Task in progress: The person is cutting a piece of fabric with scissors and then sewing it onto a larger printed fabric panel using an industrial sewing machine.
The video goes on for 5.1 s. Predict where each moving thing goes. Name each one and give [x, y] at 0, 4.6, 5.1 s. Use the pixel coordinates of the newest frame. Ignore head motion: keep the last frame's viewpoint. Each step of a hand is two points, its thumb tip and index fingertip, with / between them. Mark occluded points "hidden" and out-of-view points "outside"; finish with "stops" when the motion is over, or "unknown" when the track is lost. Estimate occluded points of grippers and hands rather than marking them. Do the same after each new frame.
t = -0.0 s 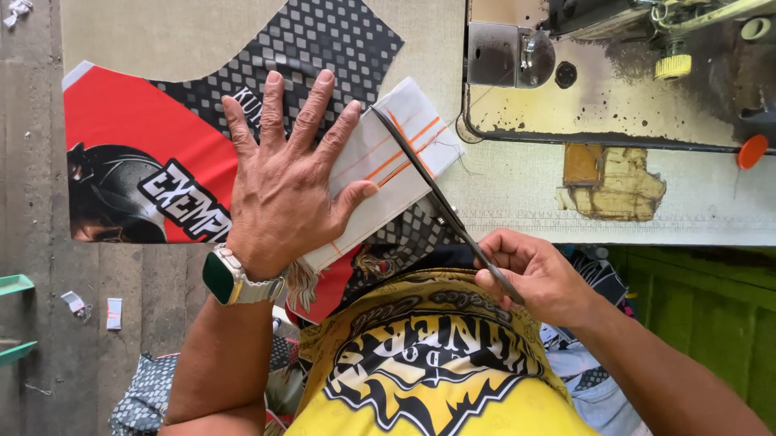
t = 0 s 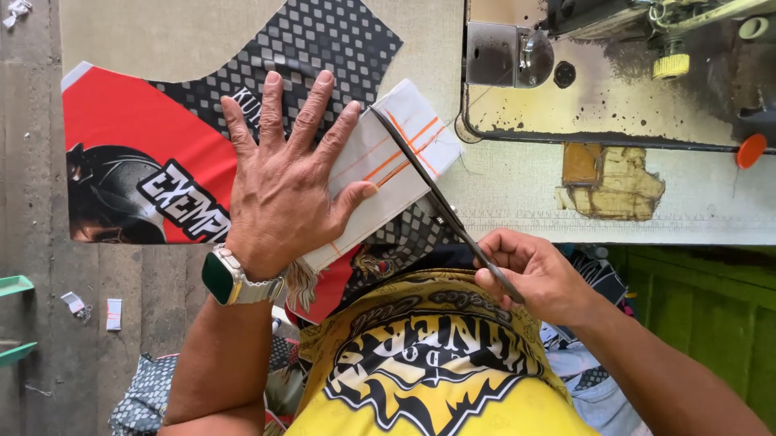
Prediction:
large black tailor's scissors: [451, 218] [700, 155] [700, 155]
red and black printed fabric panel: [212, 151] [292, 140] [301, 145]
white fabric placket with orange lines: [364, 182] [400, 174] [410, 175]
right hand: [477, 279]/[478, 272] [512, 247]/[519, 183] [547, 248]/[552, 186]

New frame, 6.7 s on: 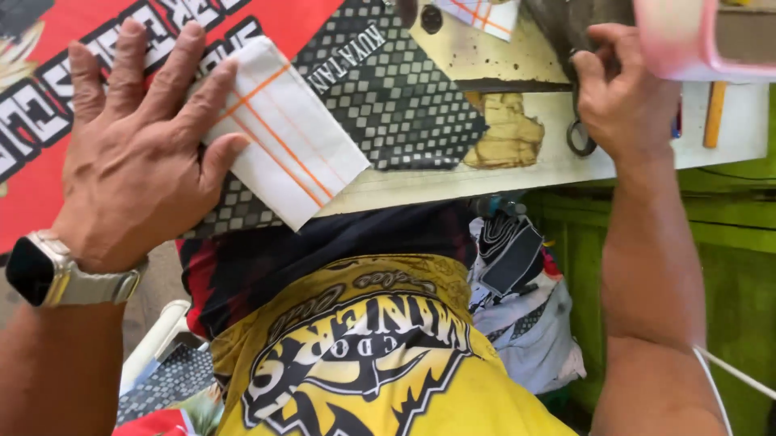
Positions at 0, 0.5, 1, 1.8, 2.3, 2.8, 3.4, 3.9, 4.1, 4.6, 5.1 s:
large black tailor's scissors: [575, 67] [570, 78] [574, 74] [545, 96] [545, 96] [545, 96] [545, 96] [545, 96] [545, 96] [545, 96] hidden
red and black printed fabric panel: [182, 85] [153, 95] [128, 82] [136, 64] [144, 62] [130, 76] [124, 122] [128, 116] [130, 113] [164, 96] [164, 96]
white fabric placket with orange lines: [281, 131] [283, 132] [275, 134] [285, 132] [268, 136] [283, 121] [286, 111] [279, 123] [276, 129] [289, 169] [249, 173]
left hand: [249, 138]/[233, 59] [234, 129]/[219, 61] [171, 107]/[172, 60] [174, 131]/[224, 128] [172, 127]/[183, 104] [164, 139]/[201, 99] [176, 150]/[214, 108] unknown
right hand: [585, 53]/[591, 43] [573, 33]/[593, 59] [576, 43]/[592, 59] [379, 215]/[392, 193] [244, 256]/[285, 210] [297, 193]/[314, 208] [330, 162]/[344, 180] [304, 215]/[316, 173] [332, 152]/[350, 129] [322, 214]/[324, 177] [316, 190]/[318, 162]

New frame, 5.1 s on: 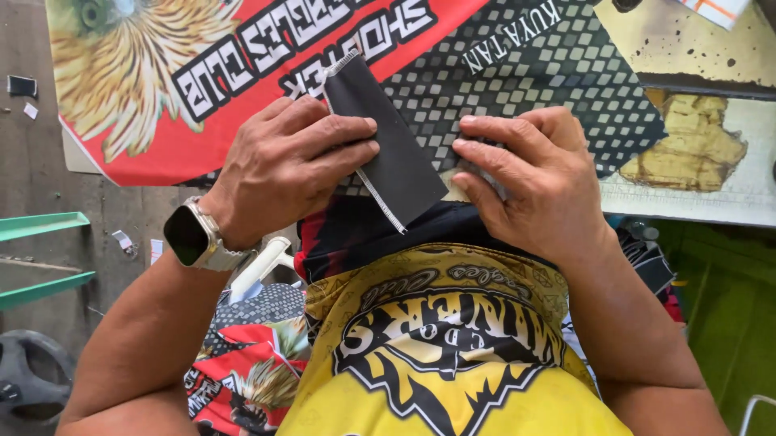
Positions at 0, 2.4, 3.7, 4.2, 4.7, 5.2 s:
large black tailor's scissors: hidden [586, 316] [494, 258] [668, 285] outside outside
red and black printed fabric panel: [333, 55] [307, 101] [301, 108] [285, 100] [281, 73] [283, 63]
white fabric placket with orange lines: [383, 143] [417, 129] [422, 129] [410, 126] [416, 122] [413, 119]
left hand: [357, 153]/[374, 145] [383, 137]/[367, 50] [386, 133]/[360, 53] [379, 138]/[358, 53] [375, 116]/[361, 25] [374, 120]/[361, 27]
right hand: [449, 173]/[458, 145] [671, 392]/[627, 387] [524, 336]/[524, 321] [721, 379]/[688, 339] outside outside

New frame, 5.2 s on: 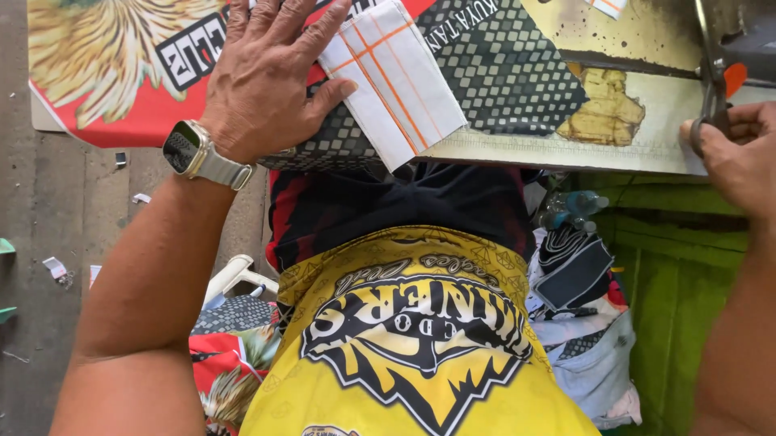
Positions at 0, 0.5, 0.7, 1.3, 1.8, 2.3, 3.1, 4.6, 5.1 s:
red and black printed fabric panel: [267, 42] [279, 11] outside outside outside outside [430, 144] [458, 127] [452, 127]
white fabric placket with orange lines: [390, 80] [391, 78] [390, 80] [397, 102] [390, 38] outside [455, 11] [483, 47] [481, 45]
left hand: [356, 81]/outside [350, 82]/outside [355, 80]/outside [413, 61]/outside outside outside [402, 62]/[377, 32] [447, 66]/[451, 14] [448, 75]/[456, 17]
right hand: [689, 121]/[722, 115] [688, 109]/[720, 105] [691, 114]/[729, 96] [473, 270]/[464, 251] [431, 255]/[412, 245] [370, 187]/[355, 173] [656, 163]/[613, 148] outside [522, 6]/[533, 10]

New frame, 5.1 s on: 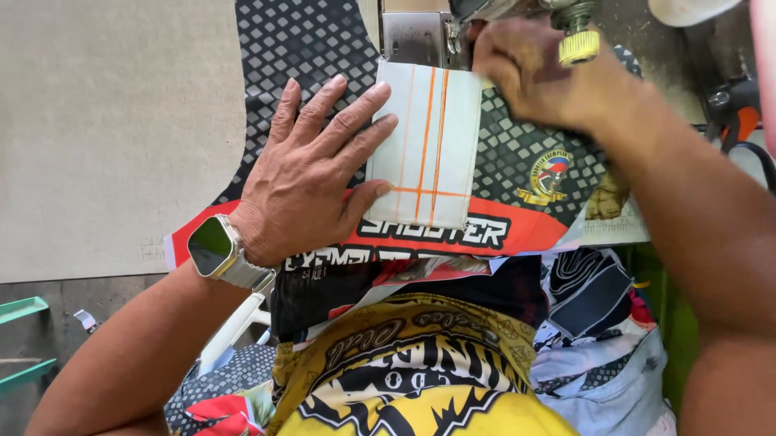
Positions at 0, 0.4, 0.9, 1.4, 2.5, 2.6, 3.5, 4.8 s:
red and black printed fabric panel: [400, 236] [401, 240] [405, 240] [418, 231] [417, 224] [417, 223] [421, 225] [430, 225]
white fabric placket with orange lines: [423, 145] [428, 148] [423, 154] [428, 141] [433, 127] [434, 126] [434, 125] [440, 124]
left hand: [390, 182]/[392, 118] [406, 142]/[419, 88] [442, 117]/[442, 71] [420, 191]/[436, 120] [428, 172]/[441, 106] stops
right hand: [477, 75]/[490, 78] [540, 13]/[524, 24] [535, 28]/outside [460, 177]/[465, 94] [471, 157]/[470, 75] [471, 156]/[470, 75] [474, 154]/[470, 76] [480, 152]/[475, 75]

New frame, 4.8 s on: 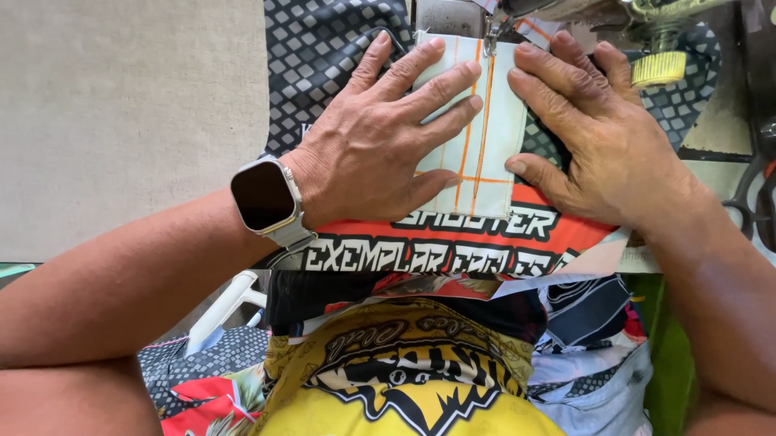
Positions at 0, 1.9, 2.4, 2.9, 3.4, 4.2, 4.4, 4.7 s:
red and black printed fabric panel: [446, 236] [434, 229] [434, 222] stops
white fabric placket with orange lines: [469, 126] [465, 115] [467, 104] [465, 108] [470, 104] [467, 104] stops
left hand: [450, 180]/[475, 104] [449, 166]/[472, 99] [451, 157]/[475, 86] [452, 161]/[481, 88] [452, 156]/[480, 83] [451, 189]/[468, 128] [452, 187]/[473, 126] [449, 182]/[472, 124]

